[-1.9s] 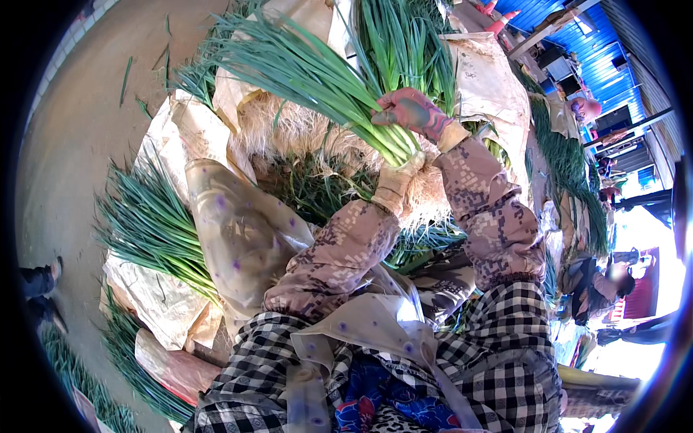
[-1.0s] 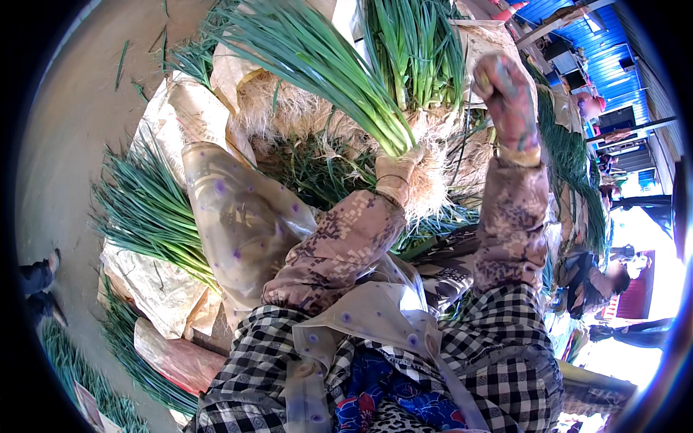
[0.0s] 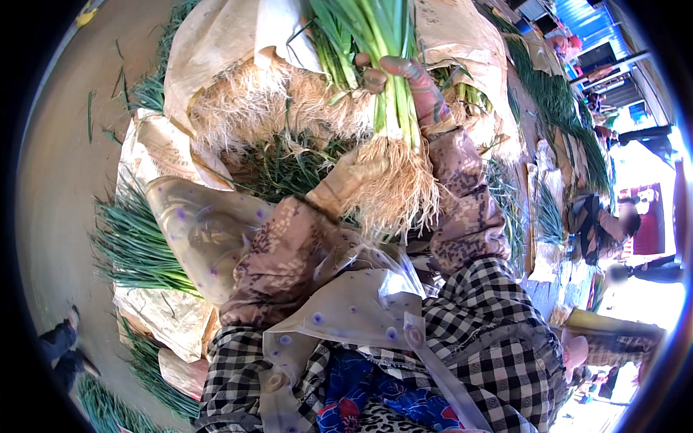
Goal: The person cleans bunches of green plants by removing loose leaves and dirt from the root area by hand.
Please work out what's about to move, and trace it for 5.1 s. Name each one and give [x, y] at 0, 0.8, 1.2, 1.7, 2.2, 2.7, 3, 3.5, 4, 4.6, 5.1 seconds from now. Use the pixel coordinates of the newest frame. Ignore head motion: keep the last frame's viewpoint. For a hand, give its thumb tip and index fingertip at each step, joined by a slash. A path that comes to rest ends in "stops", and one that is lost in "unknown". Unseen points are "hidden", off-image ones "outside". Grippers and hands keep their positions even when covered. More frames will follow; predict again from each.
large bunch of green onions: [392, 87] [401, 105] [410, 104] [387, 108] [408, 107] [409, 114] [408, 121] [351, 61] [259, 84] [260, 82] [114, 205]
left hand: [377, 155]/[381, 143] [401, 155]/[395, 134] [357, 258]/[359, 249] [366, 119]/[361, 116] [321, 154]/[316, 100] [340, 278]/[352, 277] [349, 181]/[330, 99] [287, 108]/[276, 92] [303, 100]/[307, 88] [312, 82]/[342, 72] [120, 231]/[130, 214]
right hand: [389, 63]/[367, 57] [390, 72]/[378, 67] [411, 72]/[386, 63] [389, 83]/[358, 78] [424, 80]/[383, 60] [430, 84]/[383, 59] [439, 89]/[383, 54] [339, 73]/[332, 59] [403, 149]/[413, 104] [346, 135]/[341, 118] [247, 229]/[227, 216]

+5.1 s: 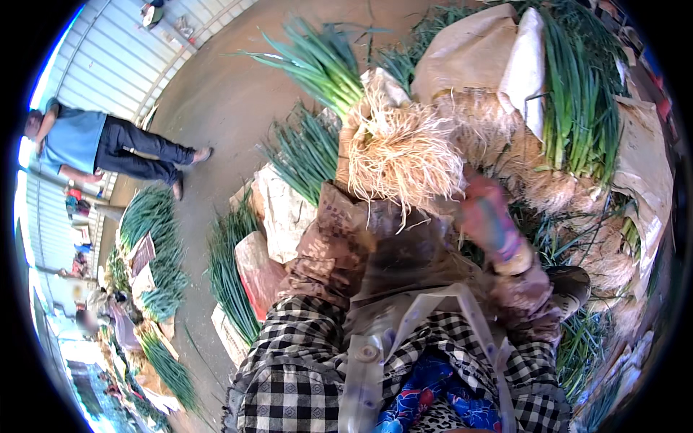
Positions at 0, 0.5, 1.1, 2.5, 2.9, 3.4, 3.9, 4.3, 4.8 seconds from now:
large bunch of green onions: [357, 108] [215, 189] [265, 188] [296, 203] [287, 186] stops
left hand: [356, 125]/[367, 124] [204, 198]/[216, 192] [326, 226]/[327, 234] [369, 237]/[362, 229] [325, 229]/[325, 229] [312, 141]/[317, 129] [442, 138]/[443, 117] [329, 230]/[321, 217] [309, 223]/[309, 224]
right hand: [453, 200]/[449, 181] [554, 184]/[552, 188] [527, 202]/[525, 199] [535, 221]/[532, 220] [525, 229]/[523, 226] [550, 214]/[546, 210] [562, 217]/[559, 214] [543, 220]/[540, 221] [515, 206]/[512, 206]

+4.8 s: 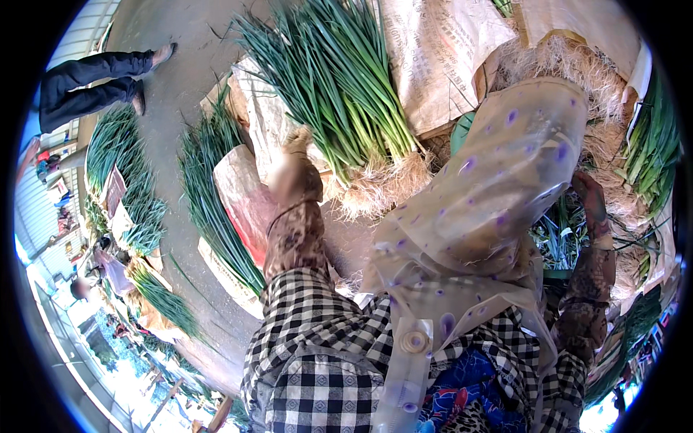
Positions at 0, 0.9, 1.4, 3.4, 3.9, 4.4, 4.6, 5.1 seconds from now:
small bunch of green onions: hidden hidden hidden [626, 111] hidden [638, 135] [617, 125] [619, 124]
handful of untrimmed green onions: hidden hidden hidden [646, 145] hidden [675, 202] stops
left hand: [307, 128]/[306, 129] [419, 51]/[416, 28] [328, 160]/[322, 160] [609, 128]/[598, 134] [654, 121]/[639, 102] [618, 167]/[617, 173] [601, 166]/[591, 175] [596, 152]/[597, 157]
right hand: [574, 179]/[569, 173] [595, 190]/[590, 180] [584, 181]/[578, 175] [608, 152]/[609, 144] unknown

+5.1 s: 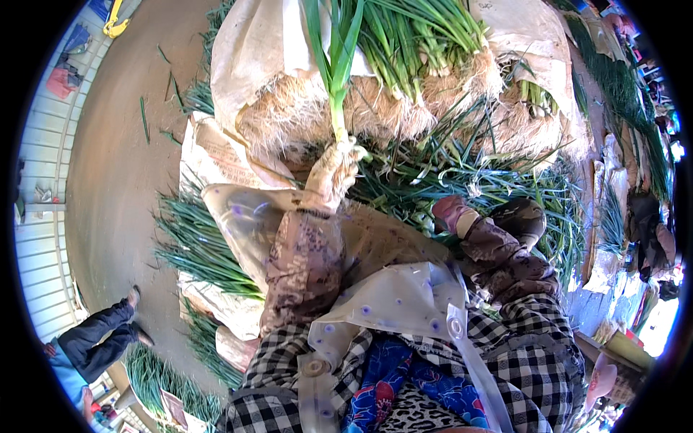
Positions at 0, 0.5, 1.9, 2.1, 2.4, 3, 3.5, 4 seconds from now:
small bunch of green onions: [337, 97] [346, 103] [323, 107] [323, 106] [331, 105] [355, 101] [360, 70] [369, 66]
left hand: [339, 149]/[354, 143] [349, 163]/[357, 165] [347, 163]/[358, 159] [324, 162]/[336, 158] [327, 160]/[336, 159] [348, 166]/[359, 164] [363, 149]/[345, 118] [358, 177]/[351, 146]
right hand: [440, 190]/[425, 192] [358, 98]/[360, 96] [379, 175]/[378, 169] [384, 163]/[382, 141] [341, 157]/[339, 151] [354, 110]/[346, 116] [365, 74]/[351, 78] [364, 85]/[355, 75]

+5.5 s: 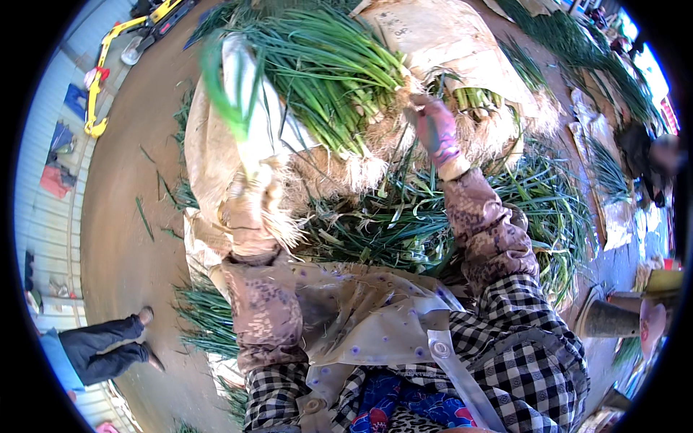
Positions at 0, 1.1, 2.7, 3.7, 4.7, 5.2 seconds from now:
small bunch of green onions: [240, 135] [247, 165] [259, 203] [291, 213] [279, 202] [279, 196]
left hand: [265, 167]/[270, 157] [286, 178]/[300, 164] [292, 211]/[305, 206] [339, 200]/[345, 200] [303, 220]/[313, 215] [304, 207]/[313, 202]
right hand: [401, 113]/[410, 103] [362, 105]/[367, 102] [289, 173]/[290, 168] [339, 185]/[334, 182] [337, 141]/[333, 146] [437, 176]/[431, 171]

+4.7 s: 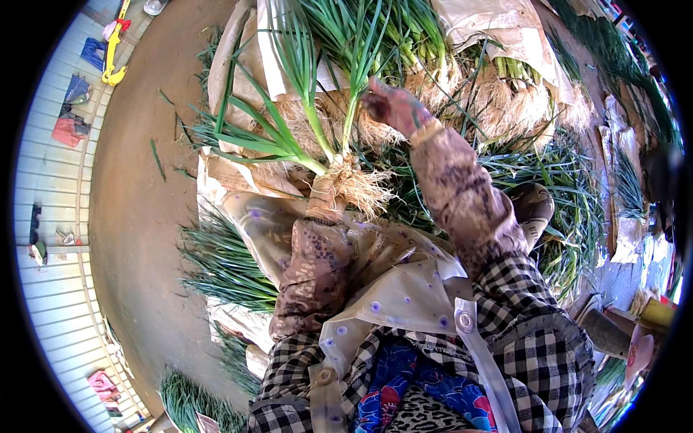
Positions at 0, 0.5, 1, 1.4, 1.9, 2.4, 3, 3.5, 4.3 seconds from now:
small bunch of green onions: [309, 141] [309, 136] [317, 136] [295, 134] [279, 119] [279, 116] [288, 116] [310, 127] [317, 125]
left hand: [332, 161]/[342, 158] [334, 149]/[343, 145] [351, 159]/[357, 153] [326, 145]/[327, 134] [314, 135]/[328, 130] [313, 122]/[324, 120] [312, 126]/[320, 124] [335, 130]/[341, 130] [349, 146]/[356, 143]
right hand: [376, 87]/[371, 92] [475, 134]/[469, 129] [349, 158]/[351, 149] [407, 113]/[404, 115] [371, 144]/[370, 138] [416, 59]/[412, 51] [399, 79]/[397, 74] [350, 109]/[349, 106] [385, 128]/[382, 127]

